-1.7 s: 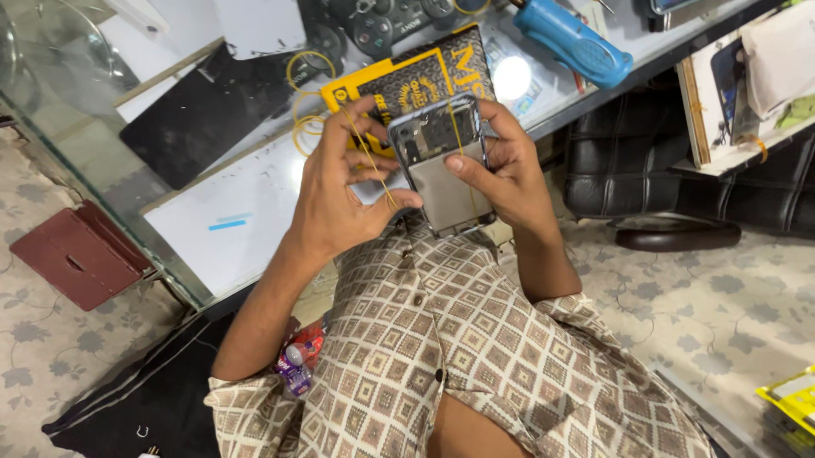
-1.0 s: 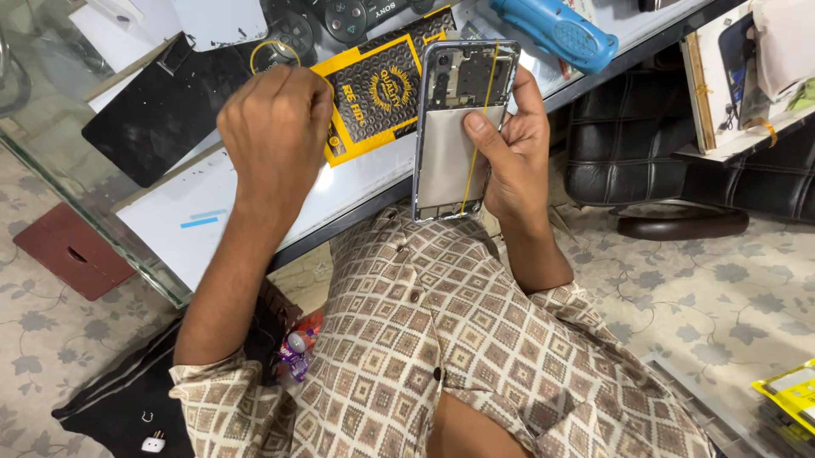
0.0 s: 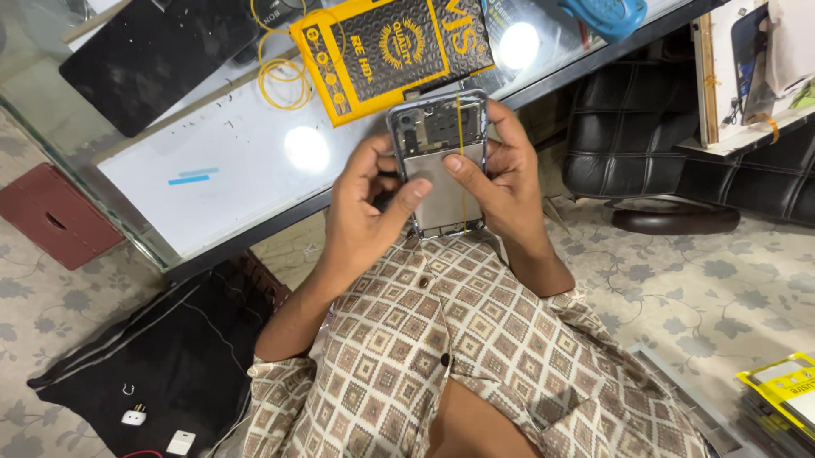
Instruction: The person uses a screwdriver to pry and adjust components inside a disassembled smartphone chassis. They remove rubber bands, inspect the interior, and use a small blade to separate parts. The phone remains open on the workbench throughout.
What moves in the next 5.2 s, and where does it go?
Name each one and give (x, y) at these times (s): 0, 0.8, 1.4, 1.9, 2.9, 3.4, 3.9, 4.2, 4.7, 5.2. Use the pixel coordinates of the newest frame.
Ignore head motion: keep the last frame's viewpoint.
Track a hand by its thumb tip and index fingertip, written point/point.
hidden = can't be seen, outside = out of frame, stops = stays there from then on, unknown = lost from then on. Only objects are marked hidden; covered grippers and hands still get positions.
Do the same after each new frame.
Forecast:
opened smartphone: (441, 165) (397, 149) (422, 174) (431, 133) (429, 126) (399, 128) (333, 167) (233, 186) (244, 179) (379, 118)
yellow rubber band: (461, 159) (414, 139) (439, 175) (447, 160) (429, 152) (477, 146) (421, 152) (374, 112) hidden hidden
left hand: (423, 183)/(409, 142) (415, 196)/(380, 152) (401, 199)/(391, 178) (405, 157)/(372, 118) (376, 171)/(370, 164) (408, 196)/(402, 196) (306, 196)/(290, 176) (236, 221)/(218, 208) (248, 214)/(227, 198) (366, 166)/(336, 147)
right hand: (447, 158)/(464, 102) (435, 186)/(435, 119) (445, 225)/(430, 157) (447, 147)/(462, 108) (453, 135)/(498, 92) (424, 135)/(450, 93) (362, 166)/(359, 133) (331, 125)/(314, 96) (326, 142)/(305, 67) (390, 149)/(391, 114)

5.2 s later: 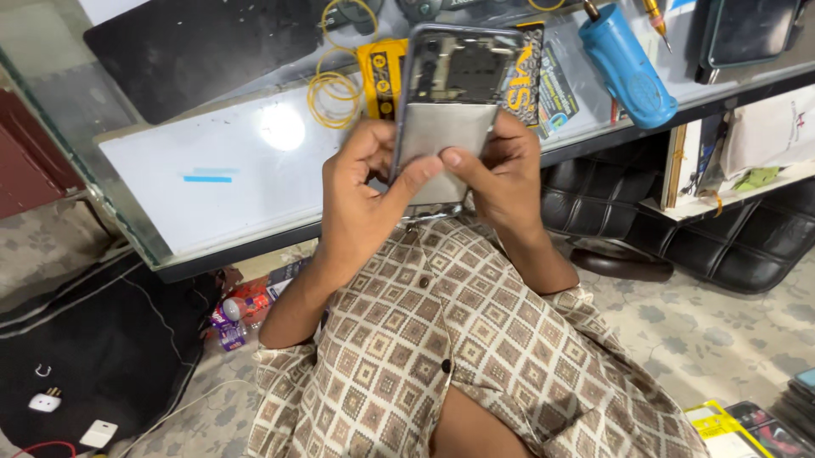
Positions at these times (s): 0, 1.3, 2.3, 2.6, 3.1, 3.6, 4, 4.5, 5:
opened smartphone: (452, 121) (528, 113) (618, 107) (488, 105) (446, 88) (469, 96) (421, 137) (410, 138) (450, 93)
yellow and black screen protector package: (446, 87) (446, 87) (445, 98) (355, 129) stops
left hand: (431, 164)/(405, 138) (345, 120)/(334, 87) (420, 180)/(423, 106) (438, 162)/(407, 62) (439, 145)/(409, 60) (440, 197)/(397, 77) (423, 153)/(411, 122) (413, 155)/(402, 136) (414, 149)/(365, 111)
right hand: (451, 153)/(456, 120) (520, 139)/(531, 106) (596, 135)/(619, 110) (486, 137)/(501, 98) (448, 111)/(462, 64) (465, 121)/(482, 79) (444, 166)/(443, 117) (423, 169)/(425, 119) (450, 146)/(458, 114)

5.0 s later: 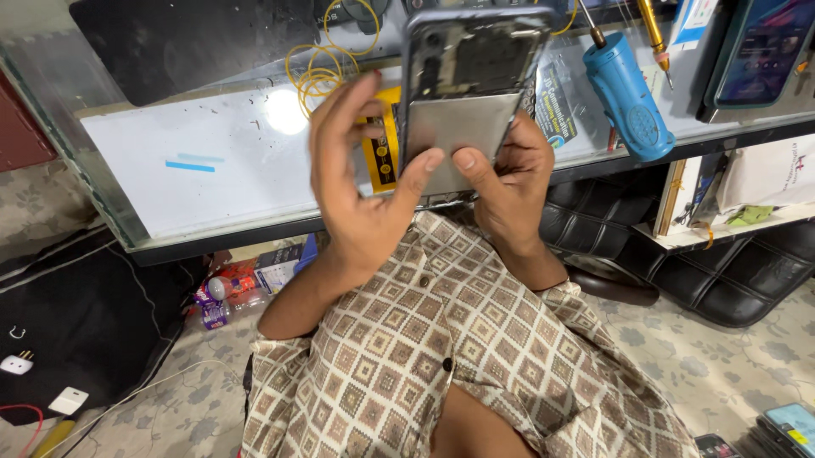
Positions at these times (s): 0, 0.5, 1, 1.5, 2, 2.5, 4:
opened smartphone: (469, 102) (493, 86) (449, 98) (452, 138) (432, 157) (451, 143) (578, 102)
left hand: (430, 155)/(385, 112) (447, 175)/(446, 129) (404, 174)/(391, 113) (422, 179)/(396, 152) (412, 158)/(362, 106) (416, 177)/(359, 100) (413, 197)/(404, 167)
right hand: (461, 154)/(472, 122) (452, 161)/(490, 120) (449, 151)/(467, 96) (439, 177)/(447, 144) (429, 197)/(435, 157) (441, 185)/(448, 147) (568, 124)/(600, 83)

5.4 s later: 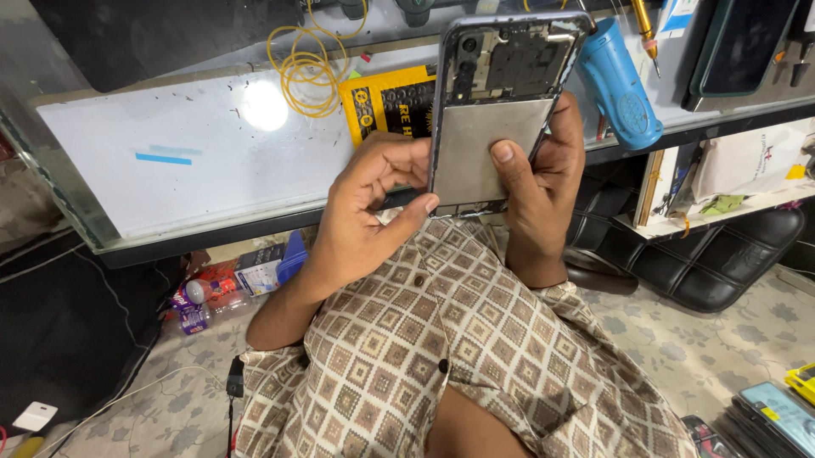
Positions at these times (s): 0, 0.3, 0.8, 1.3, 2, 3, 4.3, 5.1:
opened smartphone: (500, 114) (492, 113) (478, 118) (473, 114) (491, 104) (408, 110) (418, 119) (414, 131)
blue electric screwdriver tool: (619, 84) (619, 84) (619, 84) (619, 84) (619, 84) (651, 59) (541, 159) (529, 164)
left hand: (432, 198)/(430, 151) (430, 188)/(423, 151) (421, 174)/(410, 158) (420, 187)/(409, 150) (430, 201)/(423, 144) (349, 139)/(339, 129) (369, 148)/(354, 122) (370, 156)/(354, 124)
right hand: (500, 141)/(523, 95) (494, 140)/(517, 97) (482, 141)/(507, 93) (479, 137)/(502, 88) (495, 131)/(510, 94) (621, 73)/(691, 30) (524, 189)/(517, 142) (515, 196)/(500, 148)

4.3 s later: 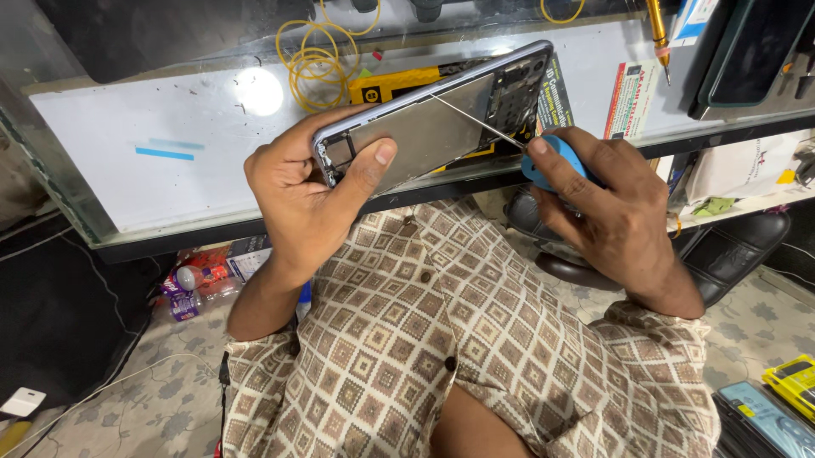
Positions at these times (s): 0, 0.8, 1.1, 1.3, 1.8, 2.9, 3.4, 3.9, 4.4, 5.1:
opened smartphone: (436, 118) (432, 130) (432, 134) (431, 136) (440, 138) (439, 151) (441, 155) (445, 149) (400, 94) (414, 145)
blue electric screwdriver tool: (554, 163) (542, 168) (535, 171) (540, 172) (562, 174) (563, 177) (576, 174) (576, 182) (597, 99) (606, 108)
left hand: (385, 146)/(370, 118) (385, 154)/(370, 120) (385, 158)/(370, 124) (387, 159)/(372, 125) (396, 162)/(384, 130) (398, 174)/(388, 140) (399, 174)/(391, 142) (398, 168)/(391, 140) (343, 138)/(327, 110) (396, 158)/(375, 121)
right hand: (534, 192)/(532, 145) (526, 199)/(517, 150) (522, 204)/(509, 153) (527, 203)/(515, 153) (549, 206)/(542, 156) (552, 211)/(542, 160) (563, 207)/(551, 160) (559, 204)/(559, 157) (587, 111)/(612, 60) (415, 142)/(431, 87)

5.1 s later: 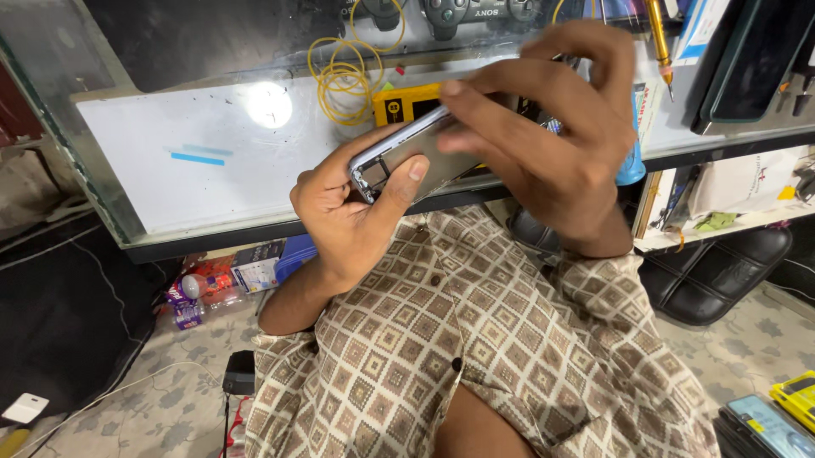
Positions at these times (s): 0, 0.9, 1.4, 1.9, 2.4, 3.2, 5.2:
opened smartphone: (436, 150) (456, 106) (495, 120) (504, 134) (616, 101) (482, 130) (460, 135)
left hand: (417, 161)/(398, 127) (391, 155)/(377, 133) (444, 173)/(421, 150) (466, 172)/(451, 144) (437, 188)/(431, 150) (432, 190)/(403, 180) (450, 21)/(445, 45)
right hand: (440, 145)/(458, 94) (614, 169)/(632, 107) (468, 162)/(482, 126) (472, 178)/(485, 143) (583, 131)/(618, 83) (501, 139)/(467, 88) (476, 116)/(509, 58)

